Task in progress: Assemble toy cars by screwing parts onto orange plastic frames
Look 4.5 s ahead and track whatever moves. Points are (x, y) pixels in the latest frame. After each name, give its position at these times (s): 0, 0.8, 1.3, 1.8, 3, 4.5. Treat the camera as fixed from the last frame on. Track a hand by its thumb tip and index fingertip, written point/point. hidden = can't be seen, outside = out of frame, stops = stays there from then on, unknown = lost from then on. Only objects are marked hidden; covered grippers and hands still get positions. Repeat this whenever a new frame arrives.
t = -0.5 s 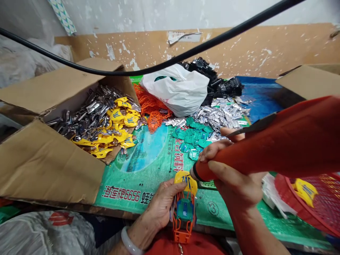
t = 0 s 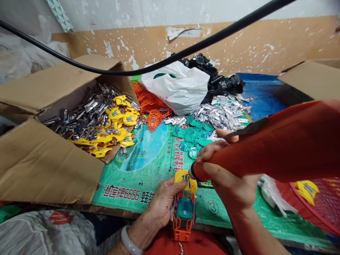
orange electric screwdriver: (276, 145) (279, 157) (337, 147) (296, 148) (326, 145) (292, 167)
right hand: (203, 162)/(214, 155) (197, 171)/(212, 149) (242, 156)/(260, 140) (235, 155)/(242, 155) (245, 154)/(256, 153) (205, 181)/(215, 172)

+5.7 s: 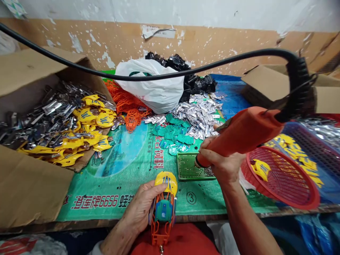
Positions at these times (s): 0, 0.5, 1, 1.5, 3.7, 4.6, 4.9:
orange electric screwdriver: (242, 135) (238, 135) (258, 131) (225, 149) (218, 162) (234, 167) hidden
left hand: (170, 185)/(172, 185) (172, 187)/(173, 187) (169, 185)/(170, 185) (167, 183)/(170, 186) (167, 183)/(171, 185) (168, 183)/(172, 187) (161, 179)/(163, 180)
right hand: (201, 149)/(207, 147) (198, 148)/(206, 150) (206, 147)/(215, 149) (193, 168)/(205, 131) (178, 176)/(186, 170) (171, 181)/(179, 164) (180, 171)/(191, 168)

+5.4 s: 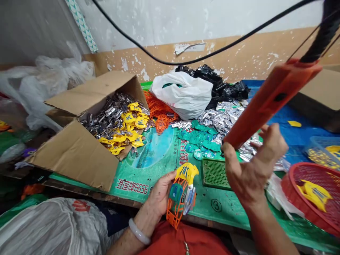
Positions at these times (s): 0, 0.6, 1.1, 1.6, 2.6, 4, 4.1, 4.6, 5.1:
orange electric screwdriver: (266, 103) (251, 103) stops
yellow and orange toy car assembly: (181, 194) (185, 195) (177, 183) (168, 180) outside hidden hidden hidden hidden
orange plastic car frame: hidden hidden hidden hidden hidden hidden hidden (157, 126) (173, 166)
left hand: (180, 171)/(187, 175) (167, 165)/(182, 172) (167, 196)/(172, 172) (150, 193)/(162, 187) outside (164, 120)/(160, 117) (163, 121)/(159, 116) (165, 135)/(152, 121) (182, 174)/(173, 160)
right hand: (222, 148)/(254, 125) (191, 171)/(187, 165) (195, 178)/(197, 171) (193, 182)/(194, 190) outside (186, 138)/(187, 134) (184, 139)/(185, 134) (184, 142)/(182, 142) (190, 168)/(179, 167)

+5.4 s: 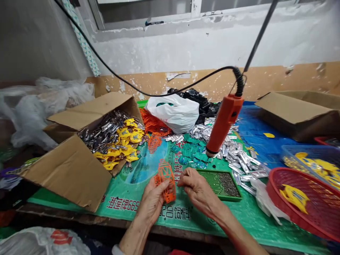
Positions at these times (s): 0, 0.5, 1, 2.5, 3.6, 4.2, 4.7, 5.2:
orange electric screwdriver: (224, 125) (224, 125) (224, 125) (224, 125) (224, 125) (224, 125) (224, 125) (228, 118)
orange plastic car frame: (166, 181) (168, 184) (169, 186) (166, 184) (172, 190) (174, 192) (181, 201) (180, 203)
teal plastic car roof piece: hidden hidden (183, 183) (174, 188) (175, 190) (177, 192) (181, 199) (180, 201)
left hand: (171, 180)/(168, 173) (170, 184)/(170, 180) (169, 179)/(171, 179) (171, 186)/(170, 179) (178, 190)/(176, 179) (179, 192)/(178, 181) (183, 196)/(183, 187) (184, 199)/(182, 189)
right hand: (186, 186)/(176, 188) (174, 186)/(166, 180) (180, 187)/(183, 168) (173, 192)/(175, 171) (178, 196)/(181, 176) (178, 198)/(181, 181) (233, 148)/(268, 126) (206, 140)/(212, 133)

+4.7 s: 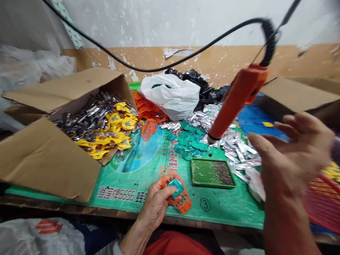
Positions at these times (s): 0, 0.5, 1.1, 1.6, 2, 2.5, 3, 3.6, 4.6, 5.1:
orange electric screwdriver: (236, 101) (240, 99) (264, 139) (259, 140) (257, 141) (260, 142) (255, 151) (237, 160) (244, 158) (287, 140)
orange plastic car frame: (176, 191) (175, 193) (186, 196) stops
teal plastic car roof piece: (176, 188) (175, 190) (186, 194) stops
left hand: (178, 186)/(178, 176) (179, 189)/(177, 178) (190, 192)/(186, 183) (190, 190)/(187, 183) (190, 191)/(188, 183) (190, 189)/(188, 181) (191, 192)/(190, 183) stops
right hand: (238, 137)/(286, 112) (208, 127)/(215, 119) (219, 151)/(225, 142) (217, 152)/(224, 139) (217, 154)/(223, 151) (218, 154)/(224, 155) (222, 160)/(236, 144) (200, 170)/(214, 143) (191, 178)/(203, 147) (225, 155)/(235, 148)

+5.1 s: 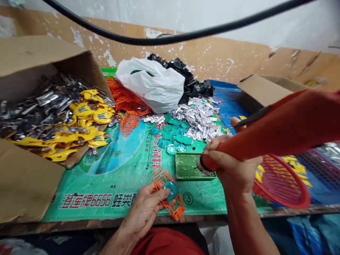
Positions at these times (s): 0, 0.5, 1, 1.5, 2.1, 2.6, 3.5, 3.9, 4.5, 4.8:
orange electric screwdriver: (271, 133) (257, 138) (251, 138) (251, 138) (242, 156) (242, 155) (248, 155) (252, 159) (266, 139) (259, 138)
left hand: (173, 188)/(173, 183) (174, 187)/(174, 183) (173, 186)/(171, 188) (172, 184)/(168, 178) (169, 182)/(167, 176) stops
right hand: (209, 150)/(220, 143) (208, 151)/(214, 152) (205, 153)/(212, 153) (206, 153)/(213, 151) (198, 172)/(208, 153) (195, 173)/(210, 140) (190, 176)/(207, 140) (192, 180)/(209, 144) (210, 153)/(219, 152) (209, 152)/(217, 152)

